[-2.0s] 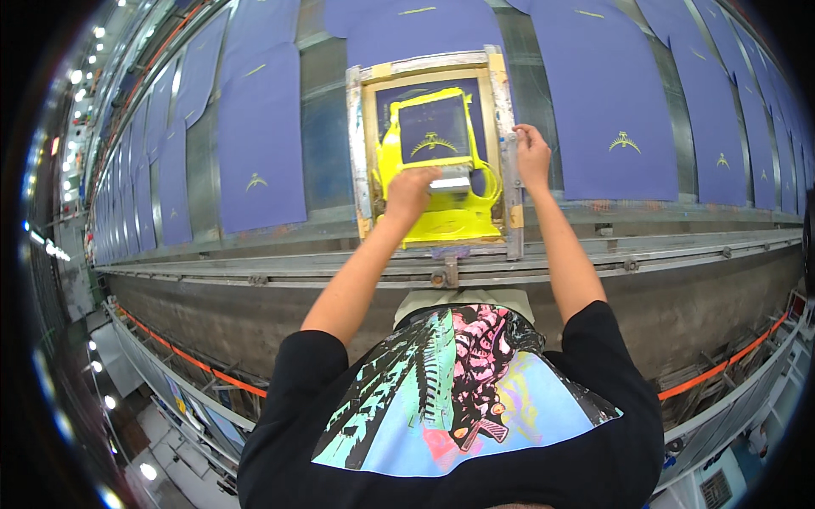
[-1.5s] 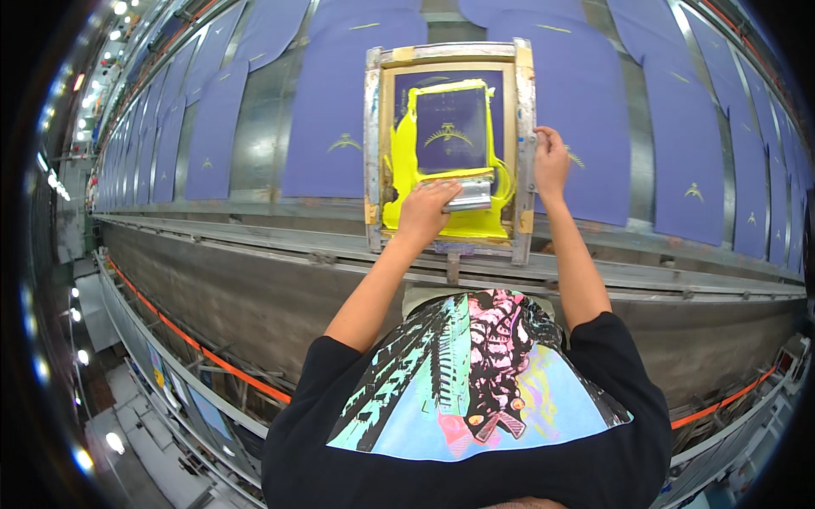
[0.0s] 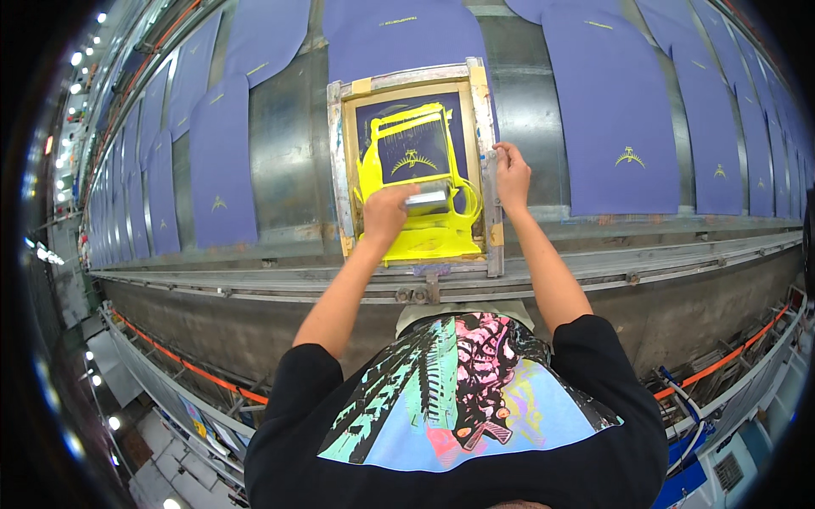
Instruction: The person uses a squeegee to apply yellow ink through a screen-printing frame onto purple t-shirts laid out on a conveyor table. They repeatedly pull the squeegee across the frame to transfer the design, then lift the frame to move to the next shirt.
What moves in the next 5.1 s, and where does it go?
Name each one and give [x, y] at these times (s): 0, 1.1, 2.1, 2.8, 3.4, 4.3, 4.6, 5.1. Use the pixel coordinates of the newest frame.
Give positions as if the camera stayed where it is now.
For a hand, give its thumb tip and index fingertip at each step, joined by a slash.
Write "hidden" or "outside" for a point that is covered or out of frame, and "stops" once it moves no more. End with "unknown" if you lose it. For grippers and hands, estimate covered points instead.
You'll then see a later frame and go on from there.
screen-printing frame: [416, 173] [429, 175] [370, 148] [355, 166] [341, 179] [313, 192] [266, 215] [388, 159]
metal-handled squeegee: [423, 197] [446, 223] [359, 204] [352, 129] [333, 128] [320, 255] [274, 264] [391, 175]
left hand: [402, 195]/[414, 184] [432, 235]/[446, 214] [345, 221]/[353, 204] [337, 140]/[347, 129] [319, 136]/[330, 125] [306, 271]/[314, 248] [269, 273]/[270, 254] [369, 189]/[385, 168]
right hand: [501, 149]/[498, 147] [512, 147]/[508, 146] [426, 135]/[424, 131] [430, 136]/[429, 136] [409, 149]/[408, 148] [402, 163]/[400, 162] [325, 184]/[327, 182] [505, 126]/[499, 125]

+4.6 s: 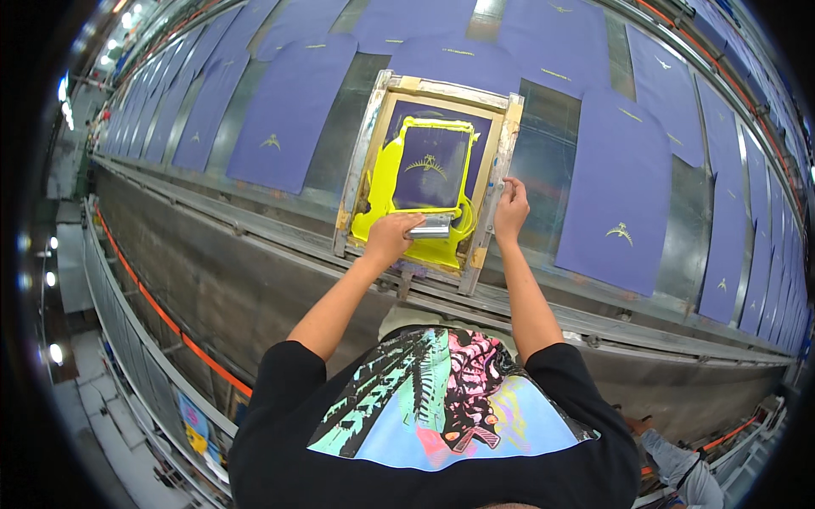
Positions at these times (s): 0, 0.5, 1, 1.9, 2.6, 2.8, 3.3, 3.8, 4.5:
screen-printing frame: [428, 178] [576, 189] [594, 181] [618, 195] [663, 207] [659, 205] [643, 207] [649, 212] [649, 213]
metal-handled squeegee: [423, 228] [577, 202] [596, 201] [624, 232] [632, 240] [624, 240] [618, 254] [645, 195] [642, 175]
left hand: [410, 235]/[425, 217] [562, 205]/[576, 195] [583, 193]/[596, 191] [614, 234]/[627, 226] [623, 247]/[634, 234] [614, 247]/[626, 233] [609, 258]/[620, 250] [637, 194]/[645, 190] [634, 179]/[640, 172]
right hand: [512, 180]/[509, 179] [641, 201]/[636, 198] [648, 193]/[644, 190] [670, 200]/[665, 197] [679, 213]/[676, 210] [674, 211]/[671, 208] [669, 220]/[665, 216] [678, 220]/[675, 217] [675, 222]/[672, 219]

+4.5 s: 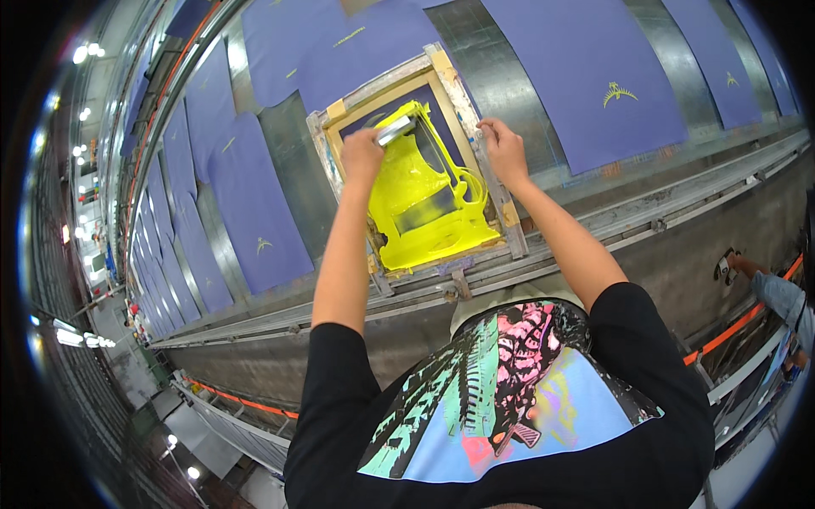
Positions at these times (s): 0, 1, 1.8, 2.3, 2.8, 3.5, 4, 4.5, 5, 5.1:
screen-printing frame: [415, 173] [400, 182] [410, 195] [362, 219] [361, 239] [363, 237] [359, 231] [370, 217] [330, 237] [329, 233]
metal-handled squeegee: [391, 132] [344, 221] [457, 259] [391, 267] [355, 262] [371, 264] [357, 219] [391, 257] [355, 273] [351, 270]
left hand: [381, 151]/[383, 133] [359, 226]/[354, 236] [451, 283]/[449, 256] [386, 290]/[385, 270] [345, 273]/[345, 259] [357, 264]/[363, 256] [343, 228]/[351, 220] [384, 270]/[382, 254] [352, 285]/[349, 269] [351, 284]/[347, 268]
right hand: [485, 130]/[482, 129] [469, 137]/[464, 134] [485, 128]/[480, 125] [436, 164]/[431, 160] [410, 197]/[411, 194] [418, 198]/[419, 197] [409, 191]/[410, 189] [415, 165]/[415, 162] [374, 195]/[374, 194] [376, 192]/[376, 190]

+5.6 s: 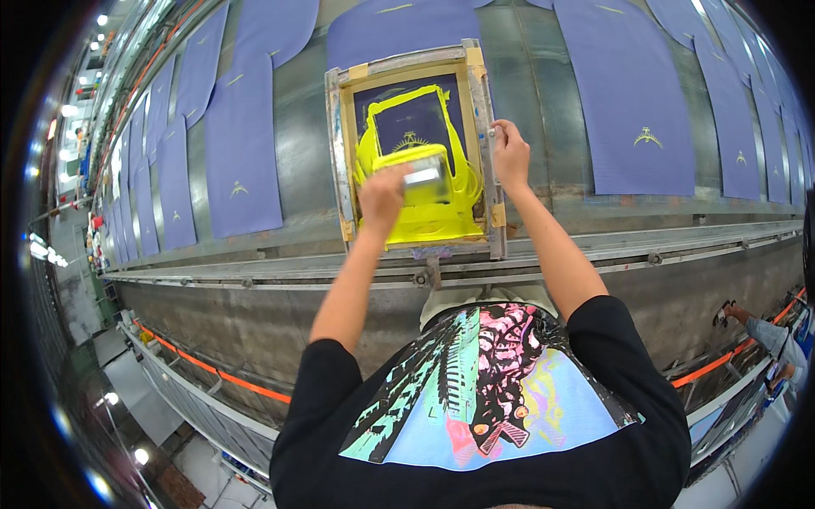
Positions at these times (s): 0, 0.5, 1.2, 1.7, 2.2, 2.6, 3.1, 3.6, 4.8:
screen-printing frame: [414, 155] [423, 148] [395, 177] [424, 160] [401, 171] [398, 169] [388, 171] [386, 179] [369, 146]
metal-handled squeegee: [415, 174] [427, 168] [400, 169] [441, 208] [415, 213] [415, 224] [385, 153] [367, 119] [380, 195]
left hand: [397, 183]/[408, 169] [406, 171]/[418, 164] [382, 176]/[393, 169] [432, 221]/[439, 201] [405, 227]/[410, 208] [404, 227]/[412, 214] [371, 163]/[381, 152] [355, 132]/[364, 120] [371, 210]/[377, 188]
right hand: [499, 127]/[497, 125] [509, 125]/[505, 124] [468, 147]/[466, 147] [505, 125]/[502, 126] [470, 138]/[469, 138] [470, 132]/[469, 132] [465, 142]/[462, 142] [460, 146]/[458, 146] [454, 117]/[452, 117]

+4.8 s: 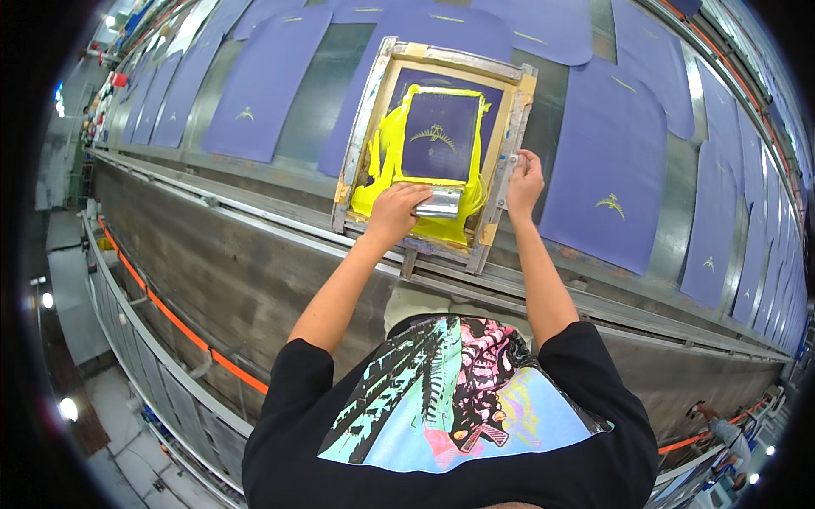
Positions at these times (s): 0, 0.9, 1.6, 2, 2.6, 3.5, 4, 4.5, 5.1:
screen-printing frame: [433, 150] [450, 165] [451, 164] [502, 173] [480, 174] [481, 156] [491, 157] [467, 52] [557, 163]
metal-handled squeegee: [430, 202] [459, 113] [457, 98] [509, 204] [491, 245] [482, 114] [484, 201] [473, 1] [565, 239]
left hand: [416, 213]/[431, 195] [437, 124]/[451, 114] [438, 107]/[449, 95] [483, 202]/[503, 196] [469, 259]/[492, 237] [457, 122]/[474, 110] [462, 191]/[486, 185] [450, 5]/outside [534, 252]/[566, 225]
right hand: [523, 158]/[520, 157] [541, 169]/[537, 166] [541, 168]/[537, 164] [591, 177]/[586, 173] [587, 179]/[581, 175] [587, 167]/[580, 163] [592, 170]/[586, 167] [601, 71]/[594, 70] [660, 168]/[653, 163]

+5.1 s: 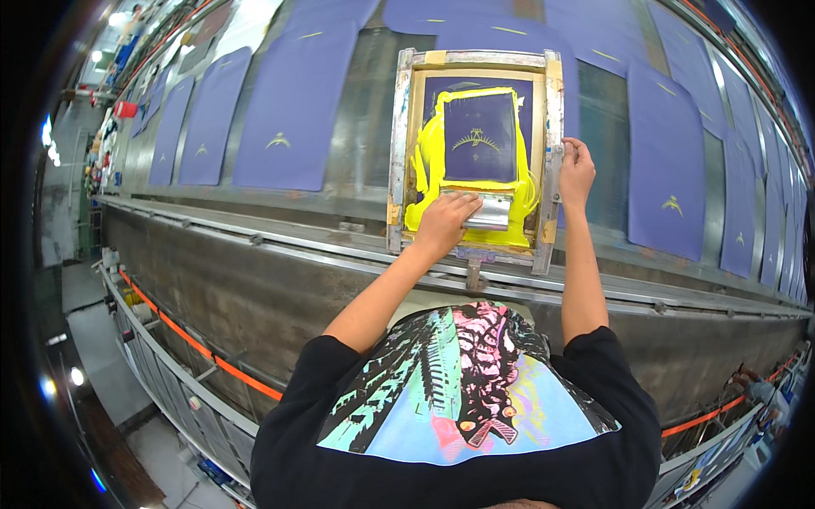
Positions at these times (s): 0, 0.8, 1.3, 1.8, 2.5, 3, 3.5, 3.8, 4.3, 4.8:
screen-printing frame: [476, 155] [408, 171] [416, 154] [408, 151] [422, 162] [426, 161] [400, 160] [408, 160] stops
metal-handled squeegee: [481, 210] [401, 221] [415, 167] [406, 168] [427, 151] [429, 208] [399, 203] [401, 221] [410, 109] [408, 162]
left hand: [459, 222]/[478, 200] [391, 239]/[399, 219] [397, 170]/[409, 158] [392, 163]/[406, 155] [409, 152]/[424, 146] [416, 217]/[429, 201] [386, 214]/[396, 194] [387, 231]/[398, 211] [392, 120]/[403, 109] [391, 160]/[404, 150]
right hand: [568, 143]/[564, 140] [490, 163]/[487, 160] [495, 144]/[492, 142] [487, 141]/[485, 140] [501, 150]/[499, 148] [510, 152]/[507, 151] [473, 149]/[471, 148] [484, 147]/[481, 146] [482, 149]/[480, 148] [486, 153]/[484, 152]

